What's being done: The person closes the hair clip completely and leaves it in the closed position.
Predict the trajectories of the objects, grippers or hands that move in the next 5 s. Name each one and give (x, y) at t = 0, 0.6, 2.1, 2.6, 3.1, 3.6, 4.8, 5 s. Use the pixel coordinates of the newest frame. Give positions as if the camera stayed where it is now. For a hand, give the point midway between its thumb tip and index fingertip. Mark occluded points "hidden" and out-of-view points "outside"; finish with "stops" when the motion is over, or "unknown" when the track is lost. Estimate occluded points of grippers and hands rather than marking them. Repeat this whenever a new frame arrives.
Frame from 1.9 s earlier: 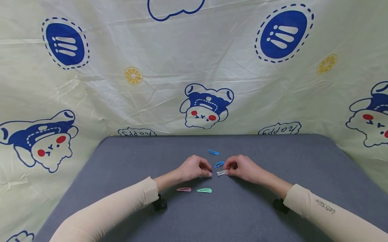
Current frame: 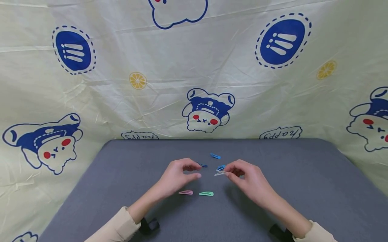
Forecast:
white snap hair clip: (221, 173) (221, 181) (215, 199) (213, 200) (213, 199) (212, 201) (214, 201) (216, 200)
left hand: (208, 171) (209, 179) (219, 199) stops
right hand: (231, 172) (233, 181) (227, 199) stops

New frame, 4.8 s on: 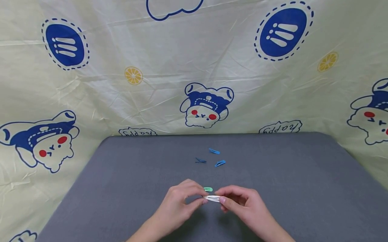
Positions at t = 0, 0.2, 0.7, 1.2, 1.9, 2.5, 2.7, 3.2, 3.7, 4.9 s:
white snap hair clip: (213, 198) (214, 197) (219, 191) (224, 187) (227, 184) (228, 188) stops
left hand: (216, 198) (216, 197) (219, 192) (224, 188) (227, 185) (228, 188) (228, 189) (227, 190) (227, 190) (223, 182)
right hand: (223, 196) (223, 197) (228, 193) (232, 188) (236, 185) stops

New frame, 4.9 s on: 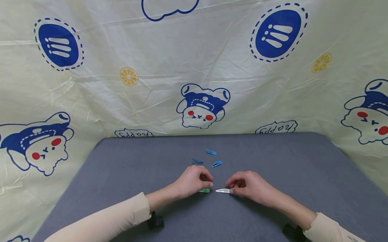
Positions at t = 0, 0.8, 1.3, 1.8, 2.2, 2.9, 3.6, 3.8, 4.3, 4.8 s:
blue snap hair clip: (218, 164) (218, 164) (218, 164) (217, 164) (216, 165) (217, 167) (215, 165) (215, 165) (212, 167) (212, 173)
left hand: (220, 182) (216, 169) (218, 166) (217, 166) (217, 166) (216, 167) (211, 164) (210, 164) (208, 166) (205, 172)
right hand: (234, 187) (230, 170) (228, 161) (225, 160) (225, 163) (227, 167) (225, 165) (225, 165) (222, 167) (223, 173)

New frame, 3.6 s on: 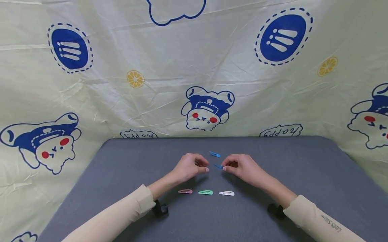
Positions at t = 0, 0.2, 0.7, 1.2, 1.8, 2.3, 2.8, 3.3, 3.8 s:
blue snap hair clip: (219, 167) (219, 167) (216, 168) (216, 175) (215, 186) (215, 194) (212, 197) (211, 199) (210, 200)
left hand: (215, 166) (214, 166) (211, 168) (209, 174) (210, 186) (212, 193) (216, 197) (216, 199) (215, 201)
right hand: (229, 168) (229, 168) (226, 169) (227, 175) (226, 187) (225, 194) (222, 196) (221, 198) (220, 199)

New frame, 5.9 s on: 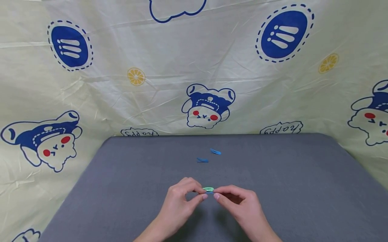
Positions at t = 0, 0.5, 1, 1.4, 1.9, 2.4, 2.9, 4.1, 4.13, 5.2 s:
blue snap hair clip: (210, 192) (204, 194) (198, 195) (192, 196) (188, 199) stops
left hand: (214, 194) (208, 194) (200, 195) (194, 196) (190, 199) (188, 197) (188, 198) (188, 197) (188, 197) (195, 169)
right hand: (220, 191) (214, 192) (206, 195) (201, 197) (197, 200) (197, 199) (197, 199) (198, 198) (198, 198) (213, 171)

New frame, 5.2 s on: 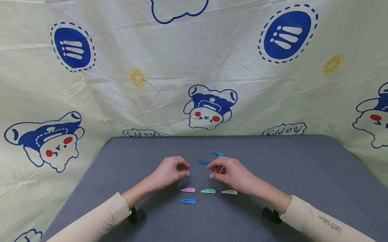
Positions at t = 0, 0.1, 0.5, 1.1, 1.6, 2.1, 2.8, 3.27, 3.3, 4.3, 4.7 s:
blue snap hair clip: (204, 162) (204, 162) (204, 162) (205, 162) (205, 162) (205, 163) (209, 162) (211, 165) (211, 166) (215, 181) (218, 188)
left hand: (197, 170) (197, 168) (199, 160) (201, 160) (201, 160) (202, 160) (203, 160) (201, 163) (201, 163) (207, 181) (212, 187)
right hand: (215, 173) (217, 170) (217, 162) (216, 160) (214, 161) (215, 162) (219, 163) (221, 167) (221, 167) (228, 182) (229, 188)

